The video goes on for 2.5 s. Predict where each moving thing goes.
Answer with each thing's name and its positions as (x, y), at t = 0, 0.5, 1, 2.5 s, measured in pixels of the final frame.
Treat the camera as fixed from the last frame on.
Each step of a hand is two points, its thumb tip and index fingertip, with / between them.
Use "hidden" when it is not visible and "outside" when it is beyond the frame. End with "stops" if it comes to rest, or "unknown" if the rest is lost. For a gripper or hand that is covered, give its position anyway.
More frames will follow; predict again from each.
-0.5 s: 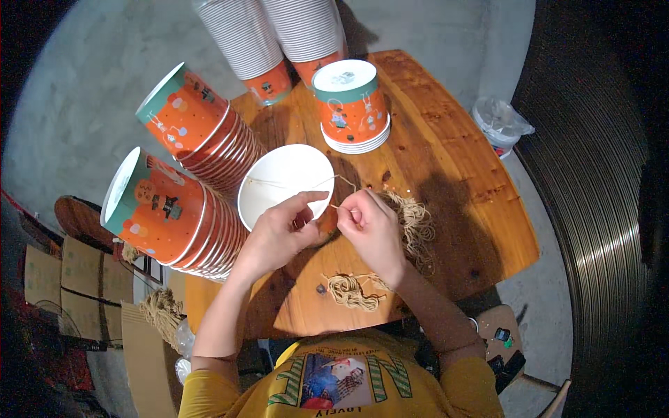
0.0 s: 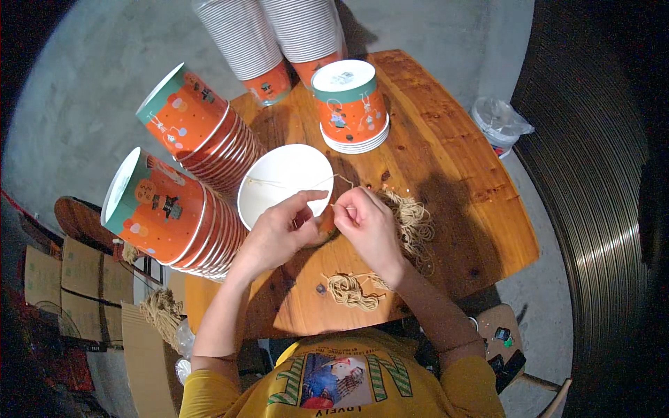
left hand: (317, 223)/(322, 197) (320, 204)/(317, 203) (326, 198)/(325, 192) (334, 182)/(338, 186)
right hand: (340, 212)/(345, 208) (338, 210)/(344, 204) (334, 201)/(334, 193) (353, 181)/(350, 174)

